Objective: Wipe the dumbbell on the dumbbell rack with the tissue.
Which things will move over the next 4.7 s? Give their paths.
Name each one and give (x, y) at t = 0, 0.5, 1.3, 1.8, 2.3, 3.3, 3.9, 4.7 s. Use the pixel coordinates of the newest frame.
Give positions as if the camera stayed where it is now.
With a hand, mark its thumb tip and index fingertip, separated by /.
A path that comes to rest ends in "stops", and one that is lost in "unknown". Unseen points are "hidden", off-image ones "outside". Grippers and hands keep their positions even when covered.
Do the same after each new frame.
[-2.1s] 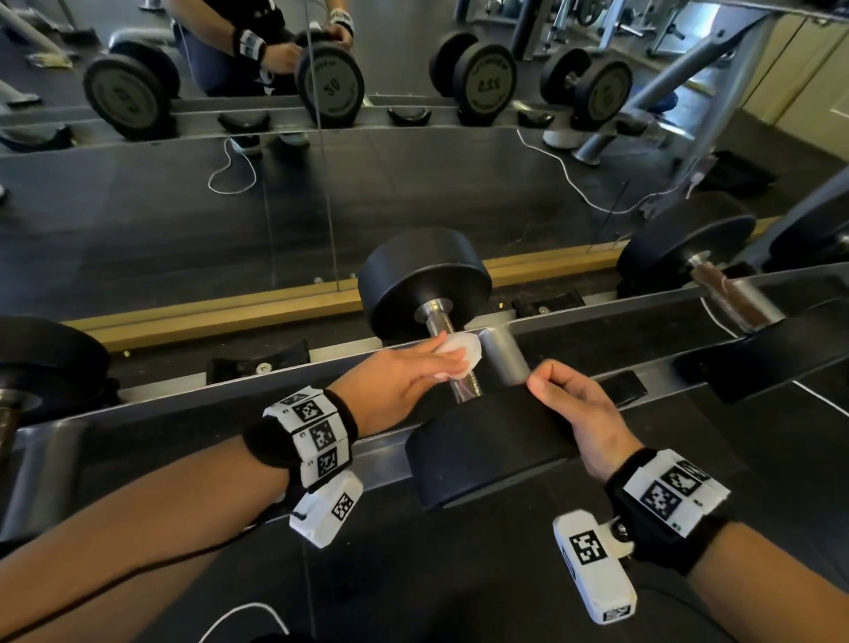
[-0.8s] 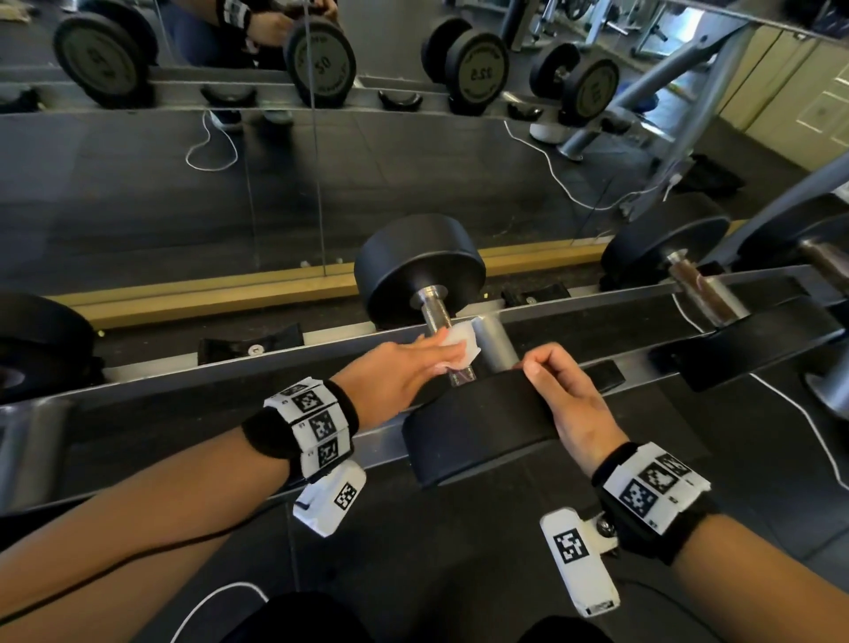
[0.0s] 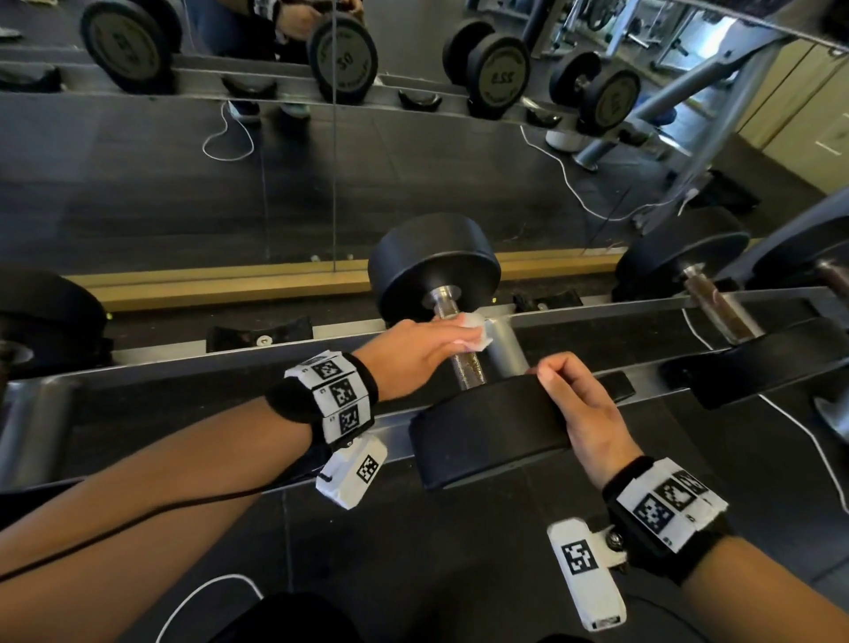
pink and white tissue: (471, 333) (481, 372) (472, 353) (404, 358) (437, 365) (437, 366) (439, 365) (430, 340)
left hand: (459, 341)/(480, 329) (456, 377)/(480, 370) (454, 362)/(477, 356) (397, 337)/(403, 325) (439, 355)/(456, 323) (432, 359)/(446, 339) (443, 352)/(466, 340) (423, 326)/(442, 316)
right hand: (539, 374)/(528, 379) (540, 373)/(533, 381) (541, 374)/(533, 379) (523, 371)/(523, 384) (493, 388)/(504, 384) stops

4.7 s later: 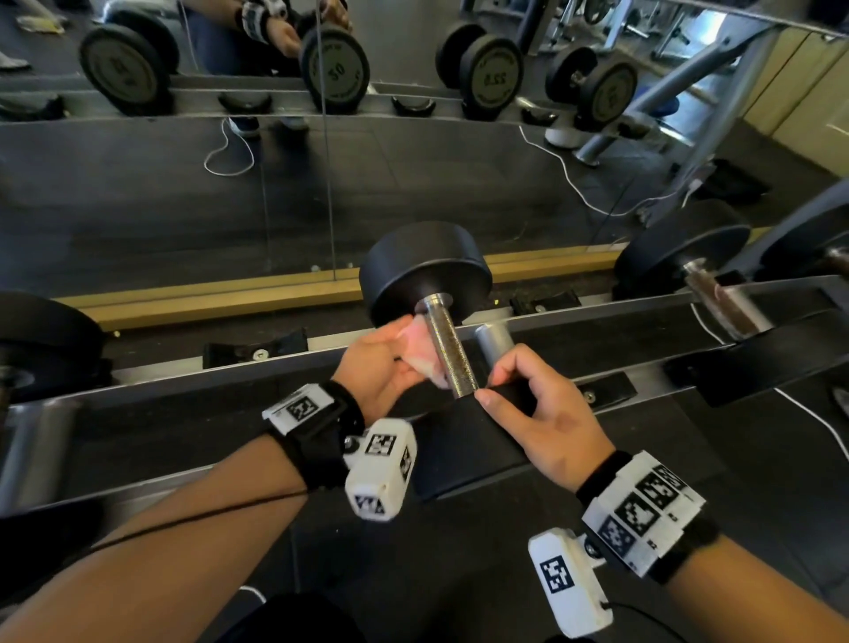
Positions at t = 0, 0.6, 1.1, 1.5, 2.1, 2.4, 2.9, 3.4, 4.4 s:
pink and white tissue: (421, 350) (438, 365) (455, 360) (481, 348) (491, 314) (486, 315) (511, 345) (540, 374) (484, 364)
left hand: (413, 336)/(431, 325) (435, 348)/(454, 335) (441, 327)/(453, 326) (471, 309)/(477, 294) (497, 385)/(493, 359) (492, 399)/(497, 381) stops
right hand: (483, 398)/(496, 393) (483, 398)/(497, 393) (484, 377)/(503, 337) (508, 330)/(509, 328) (501, 300)/(482, 291) (486, 298)/(463, 295) (491, 331)/(478, 332) (520, 370)/(490, 374) (491, 361)/(463, 355)

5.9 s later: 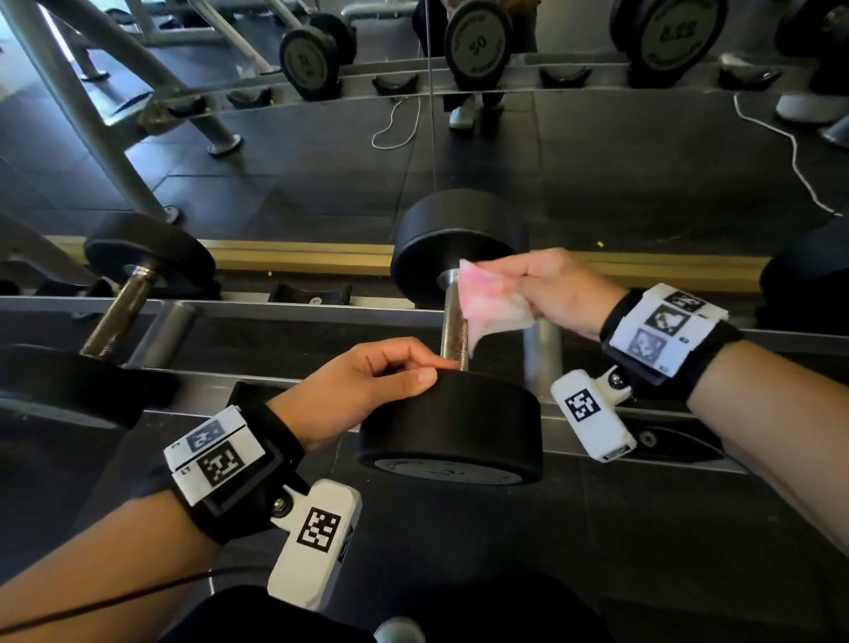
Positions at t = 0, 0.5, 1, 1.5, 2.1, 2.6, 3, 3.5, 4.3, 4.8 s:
pink and white tissue: (491, 300) (496, 364) outside hidden hidden outside outside outside outside outside
left hand: (428, 373)/(452, 370) (436, 380)/(456, 371) (445, 16)/(468, 42) unknown
right hand: (488, 283)/(467, 276) (478, 370)/(477, 381) outside unknown

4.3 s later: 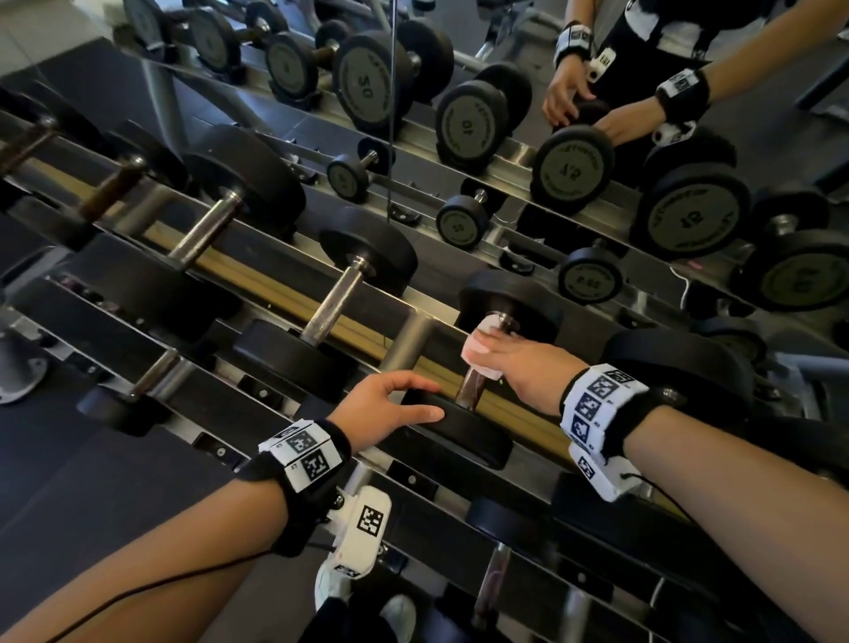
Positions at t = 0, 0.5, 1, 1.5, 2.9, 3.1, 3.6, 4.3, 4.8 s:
pink and white tissue: (483, 345) (483, 342) (488, 337) (492, 336) (499, 339) (485, 384) (484, 385) (499, 383) (510, 368)
right hand: (524, 374)/(467, 357) (522, 366)/(468, 348) (529, 355)/(469, 334) (534, 361)/(474, 332) (516, 369)/(487, 337) (502, 408)/(473, 382) (486, 407)/(467, 403) (499, 377)/(480, 361) (501, 360)/(496, 356)

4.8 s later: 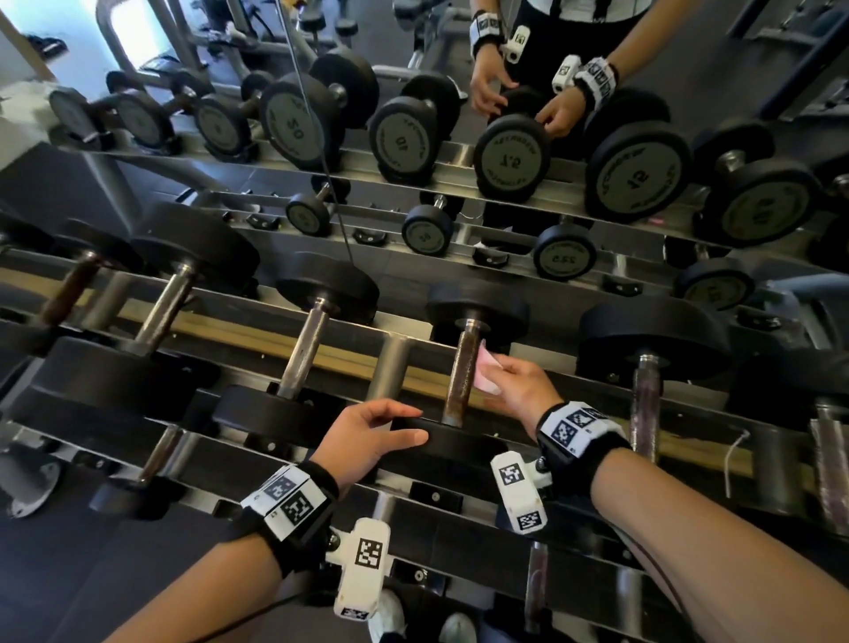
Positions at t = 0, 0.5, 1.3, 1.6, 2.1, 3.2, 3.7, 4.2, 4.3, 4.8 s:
pink and white tissue: (487, 371) (485, 377) (483, 389) (487, 370) (489, 373) (499, 365) (505, 360) (472, 403) (475, 410) (454, 396)
left hand: (422, 439)/(422, 414) (418, 439)/(419, 417) (422, 441)/(421, 417) (422, 441)/(422, 416) (422, 439)/(421, 416) (420, 438)/(419, 415) (420, 439)/(420, 417) (421, 439)/(419, 418) (420, 438)/(419, 419) (413, 399)/(418, 367)
right hand: (477, 366)/(470, 363) (488, 361)/(476, 353) (481, 378)/(473, 353) (482, 358)/(469, 346) (471, 365)/(464, 352) (485, 348)/(473, 351) (488, 355)/(484, 348) (473, 414)/(451, 397) (478, 428)/(448, 409) (489, 403)/(466, 381)

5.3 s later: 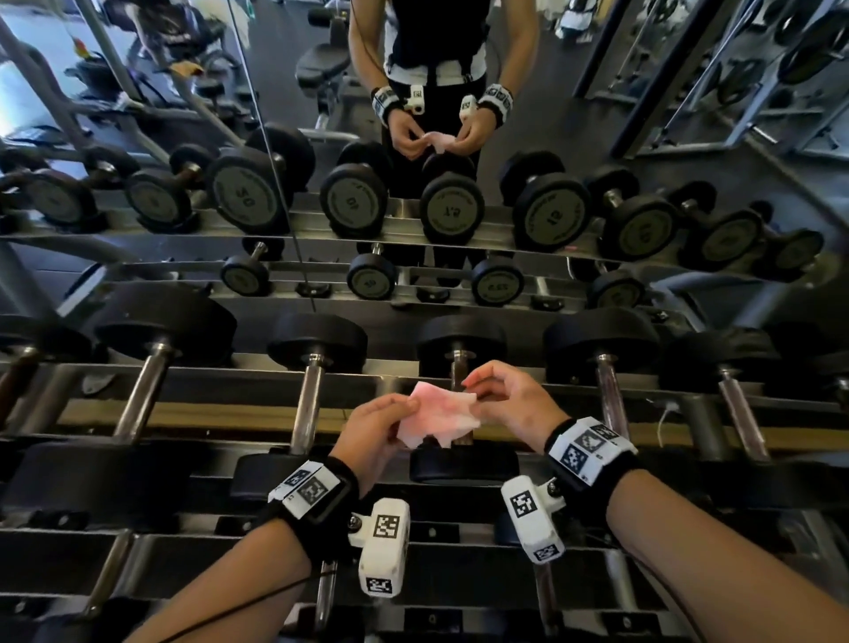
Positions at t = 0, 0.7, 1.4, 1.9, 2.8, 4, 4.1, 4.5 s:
left hand: (416, 407)/(420, 414) (433, 398)/(440, 394) (434, 395)/(451, 389) (439, 396)/(456, 394) (444, 405)/(455, 398) (449, 431)/(464, 432) (435, 423)/(451, 420) (423, 404)/(433, 384)
right hand: (471, 415)/(466, 391) (484, 439)/(478, 426) (486, 438)/(473, 440) (490, 440)/(471, 446) stops

